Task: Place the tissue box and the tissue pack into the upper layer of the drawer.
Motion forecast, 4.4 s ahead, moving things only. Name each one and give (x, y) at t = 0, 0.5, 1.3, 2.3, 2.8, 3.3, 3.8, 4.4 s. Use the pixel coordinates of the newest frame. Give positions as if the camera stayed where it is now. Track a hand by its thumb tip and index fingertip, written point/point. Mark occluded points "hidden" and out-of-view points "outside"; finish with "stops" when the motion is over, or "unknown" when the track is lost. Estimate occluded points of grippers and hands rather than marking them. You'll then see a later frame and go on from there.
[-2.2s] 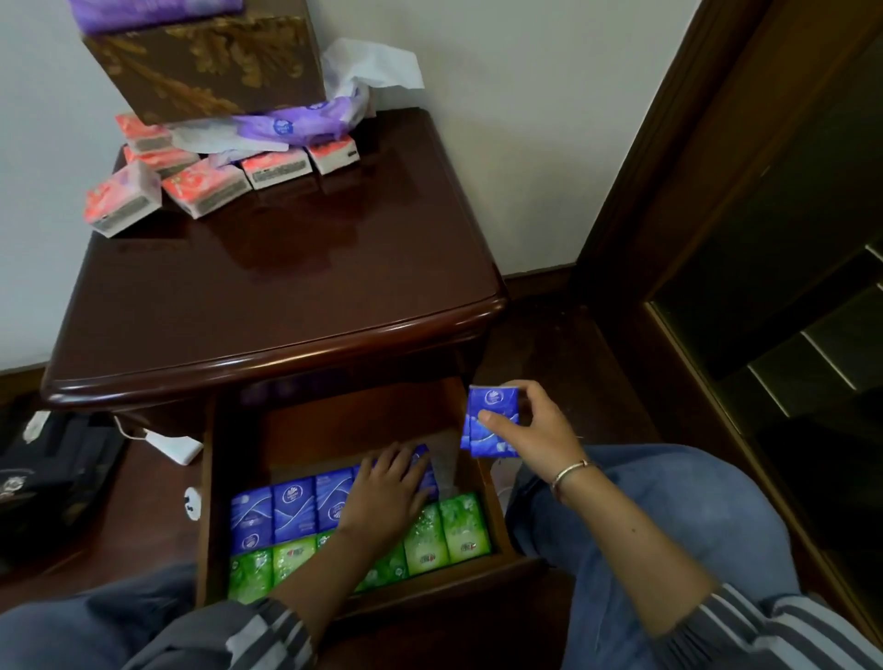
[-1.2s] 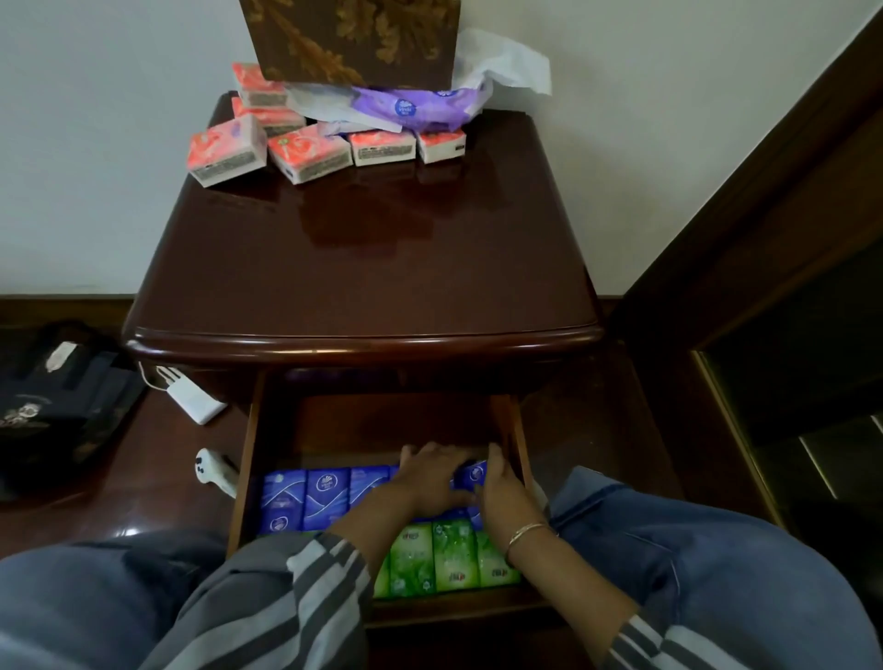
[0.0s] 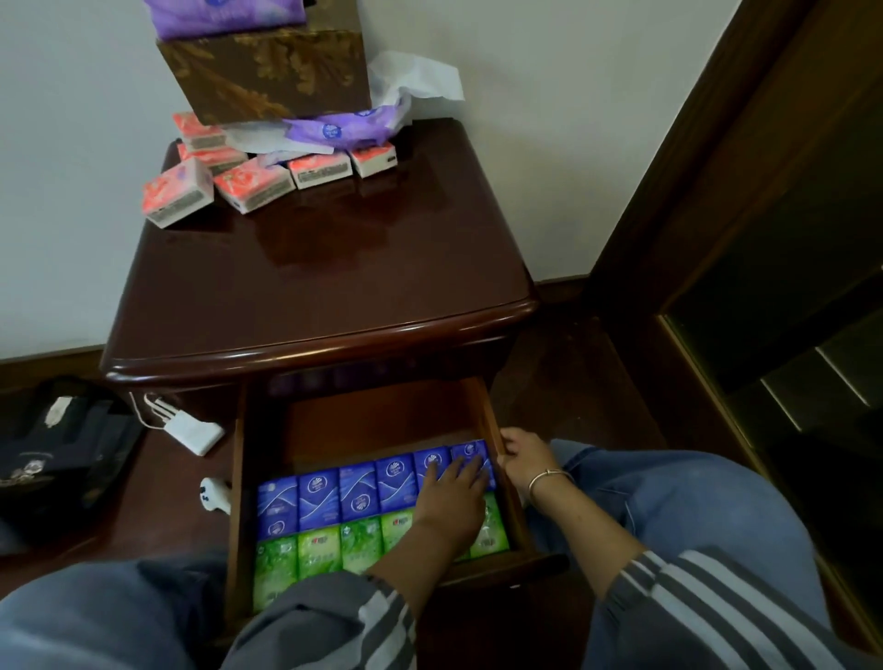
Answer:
brown and gold tissue box: (269, 69) (269, 69) (269, 69) (269, 69) (216, 112) (220, 116) (223, 125) (242, 128)
full purple tissue pack: (228, 15) (228, 15) (228, 15) (228, 15) (118, 60) (134, 66) (141, 77) (167, 83)
pink pocket tissue pack: (178, 192) (178, 192) (178, 192) (227, 282) (206, 293) stops
stacked pair of pink tissue packs: (206, 144) (206, 144) (206, 144) (173, 199) (190, 219) stops
left hand: (481, 495)/(484, 458) (315, 473)/(341, 454) (167, 144)/(140, 114) (201, 199)/(159, 214) (53, 35)/(40, 66) (41, 62)/(79, 94) (123, 103)/(132, 133) (151, 109)/(156, 133)
right hand: (504, 458)/(488, 442) (434, 445)/(431, 410) (367, 234)/(395, 201) (368, 231)/(395, 202) (368, 234)/(395, 201) (367, 233)/(393, 199) (367, 232)/(393, 198) (378, 213)/(392, 197)

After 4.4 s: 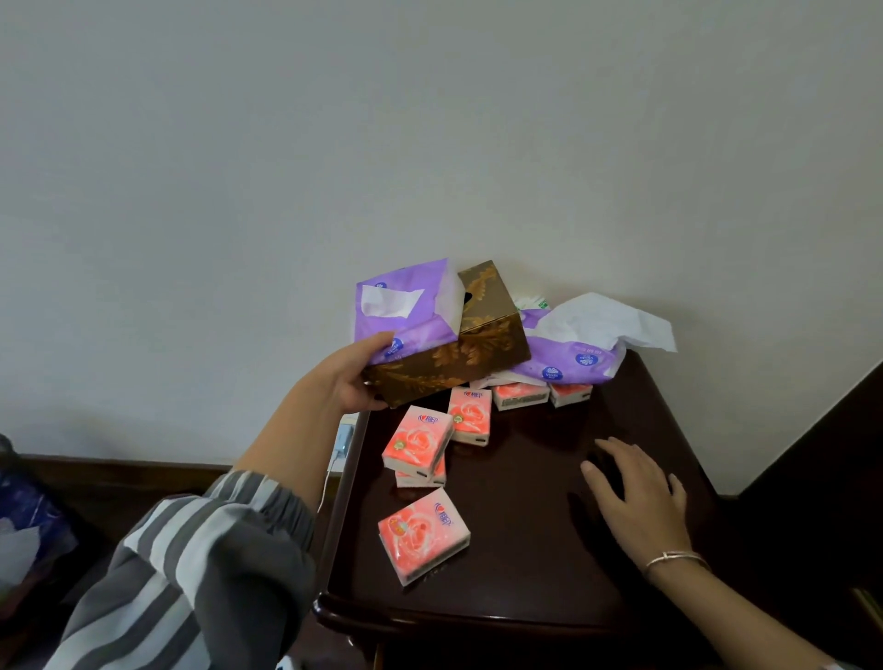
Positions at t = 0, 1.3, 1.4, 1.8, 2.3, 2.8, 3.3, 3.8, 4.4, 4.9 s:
brown and gold tissue box: (453, 345) outside outside outside outside outside outside outside outside outside
full purple tissue pack: (407, 308) outside outside outside outside outside outside outside outside outside
left hand: (402, 340)/(396, 354) outside outside outside outside outside outside outside outside outside
right hand: (585, 465)/(592, 443) outside outside outside outside outside outside outside outside (526, 669)/outside

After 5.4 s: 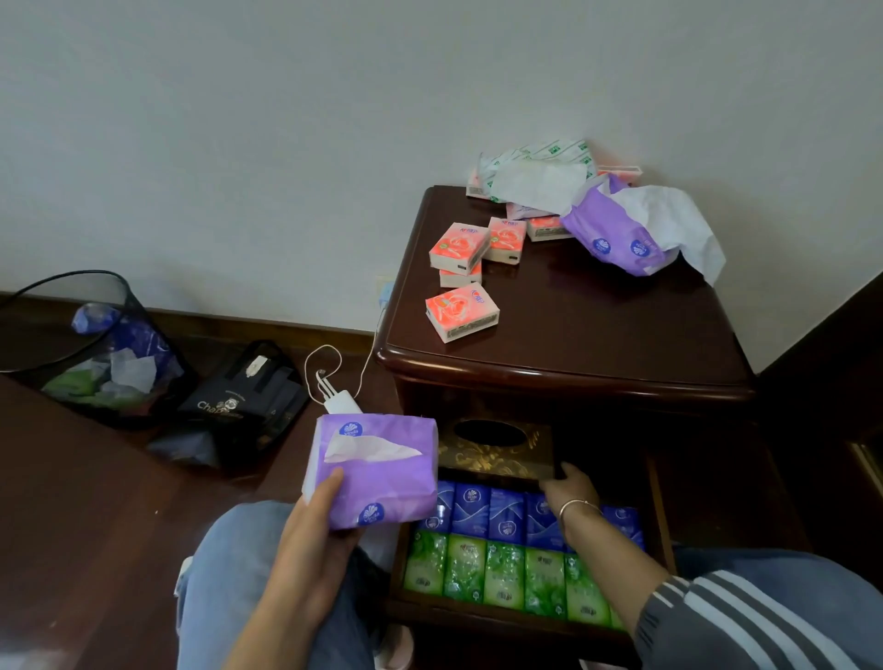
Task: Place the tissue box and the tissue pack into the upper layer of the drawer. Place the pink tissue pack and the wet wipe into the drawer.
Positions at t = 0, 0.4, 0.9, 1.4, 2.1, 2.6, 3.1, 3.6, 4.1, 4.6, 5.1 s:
full purple tissue pack: (374, 467) (483, 497) (596, 507) (603, 471) (591, 472) (591, 472) (591, 472) hidden hidden hidden hidden
upper wooden drawer: (559, 403) (559, 403) (559, 403) (559, 403) (559, 403) (551, 401) (554, 440) (549, 452) (545, 493) (543, 478) (543, 478)
left hand: (346, 471)/(356, 455) (458, 501)/(469, 499) (442, 510)/(424, 502) (433, 528)/(430, 529) (417, 514)/(419, 524) (416, 415)/(399, 366) (359, 437)/(386, 467) (482, 493)/(484, 504) (453, 499)/(442, 565) (473, 245)/(434, 225) (479, 243)/(445, 223)
right hand: (543, 477)/(545, 467) (548, 519)/(543, 513) (637, 568)/(635, 564) (609, 519)/(608, 516) (622, 502)/(626, 492) (681, 448)/(695, 402) (763, 537)/(735, 505) (607, 517)/(596, 515) (646, 545)/(629, 584) (596, 343)/(614, 318) (606, 352)/(616, 326)

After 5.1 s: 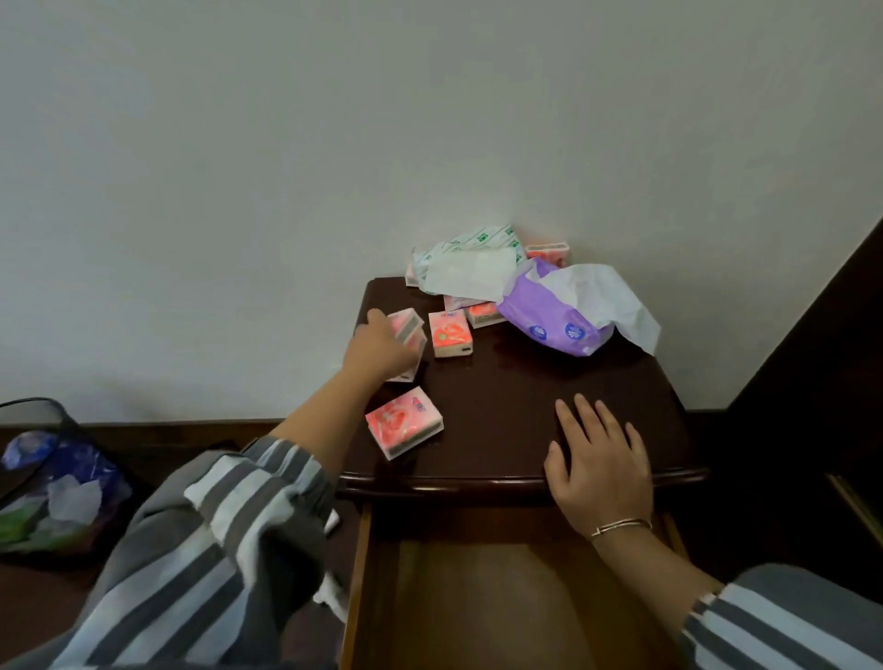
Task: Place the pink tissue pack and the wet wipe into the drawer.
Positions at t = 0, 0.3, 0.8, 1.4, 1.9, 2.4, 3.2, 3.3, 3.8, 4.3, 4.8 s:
pink pocket tissue pack: (404, 421) (404, 421) (396, 417) (443, 342) (443, 365) (446, 391) (599, 652) (597, 642) (588, 651) (585, 663) (446, 664)
stacked pair of pink tissue packs: (406, 338) (360, 376) (359, 380) (359, 379) (359, 378) (359, 377) (435, 641) (431, 659) outside outside outside
pink pocket tissue pack: (450, 333) (450, 333) (450, 333) (429, 334) (444, 395) (440, 407) outside (584, 664) outside outside outside
left hand: (417, 343)/(381, 325) (372, 391)/(340, 358) (365, 397)/(338, 357) (368, 401)/(337, 353) (364, 401)/(337, 355) (367, 395)/(338, 357) (476, 663)/(399, 594) (441, 646)/(398, 595) outside/(459, 647) (423, 655)/(394, 635) (337, 622)/(344, 613)
right hand: (557, 446)/(565, 411) (557, 442)/(565, 413) (367, 441)/(399, 388) (437, 366)/(431, 335) (437, 402)/(410, 346) (431, 429)/(428, 375) outside/(574, 607) outside/(577, 600) outside/(571, 598) outside/(556, 616) outside/(407, 615)

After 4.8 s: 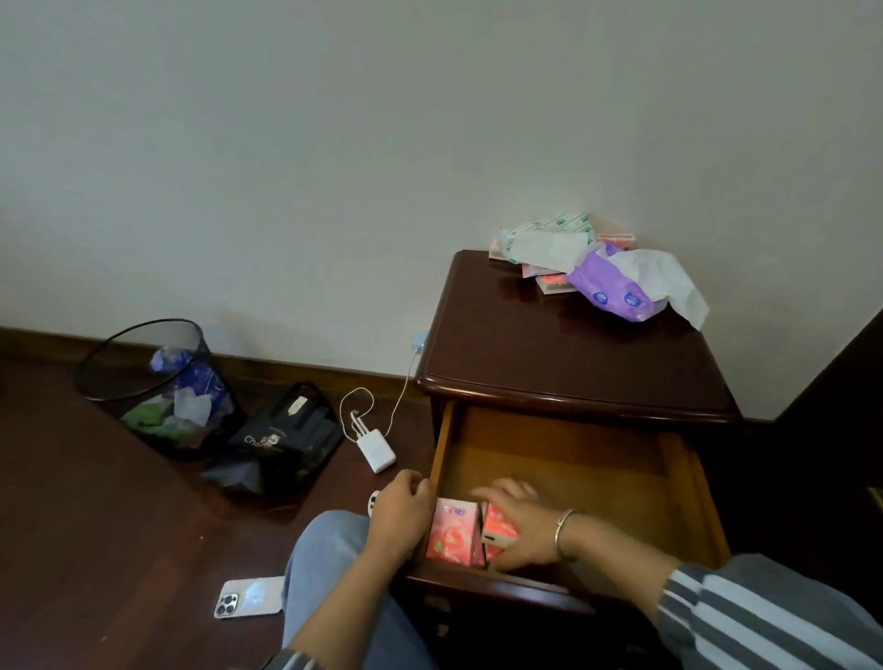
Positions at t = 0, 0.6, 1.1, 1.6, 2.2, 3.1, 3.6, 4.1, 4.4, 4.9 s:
crumpled purple pack with protruding tissue: (622, 283) (622, 283) (622, 283) (622, 283) (622, 283) (554, 264) (494, 282) stops
green and white tissue pack: (548, 242) (548, 242) (548, 242) (548, 242) (548, 242) (548, 242) (548, 242) (548, 256) (546, 250) (567, 339)
left hand: (424, 477)/(427, 477) (440, 481)/(438, 466) (439, 478)/(436, 462) (434, 473)/(436, 470) (513, 321)/(508, 295) (519, 302)/(531, 280) (538, 288)/(524, 247) (524, 233)/(492, 228) (513, 227)/(497, 218) (531, 301)/(523, 286)
right hand: (492, 566)/(473, 490) (504, 554)/(493, 494) (509, 553)/(503, 511) (532, 528)/(529, 510) (618, 369)/(630, 344) (620, 367)/(637, 344) (616, 352)/(634, 330) (610, 333)/(628, 308) (612, 329)/(627, 308) (666, 327)/(665, 315)

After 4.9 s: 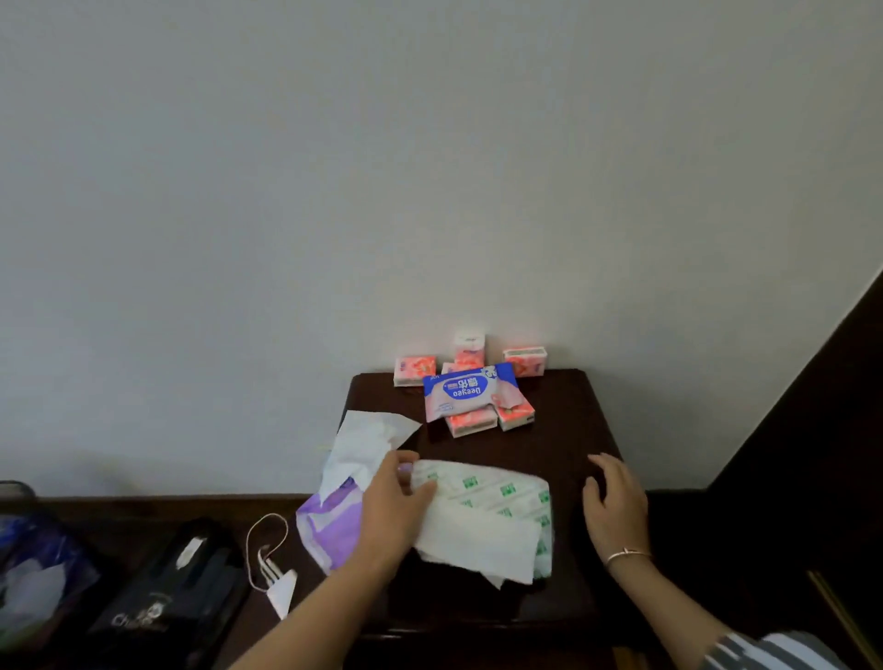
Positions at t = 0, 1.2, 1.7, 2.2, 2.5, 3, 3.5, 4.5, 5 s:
pink pocket tissue pack: (470, 420) (470, 420) (479, 413) (442, 402) (365, 397) (364, 425) (362, 427) stops
pink pocket tissue pack: (513, 412) (513, 412) (509, 403) (471, 401) (386, 402) (384, 429) (384, 431) (377, 429) (376, 429)
pink pocket tissue pack: (524, 361) (524, 361) (524, 361) (524, 361) (524, 361) (519, 363) (450, 388) (468, 418) (457, 415)
pink pocket tissue pack: (459, 367) (459, 367) (459, 367) (459, 367) (459, 367) (459, 367) (456, 371) (452, 413) (446, 413)
green and white tissue pack: (481, 519) (507, 534) stops
blue and pink wet wipe pack: (472, 391) (492, 442) (473, 468) stops
left hand: (432, 483)/(421, 459) (476, 467)/(478, 403) (474, 415)/(454, 401) (437, 375)/(464, 388) (382, 393)/(384, 394) (379, 424)/(372, 417) (378, 423)/(369, 417) stops
right hand: (591, 484)/(589, 464) (574, 392)/(566, 379) (510, 407)/(529, 397) (471, 401)/(483, 390) (460, 405)/(451, 390) (535, 363)/(528, 346) (447, 386)/(451, 374) (466, 404)/(451, 390) (440, 421)/(462, 391)

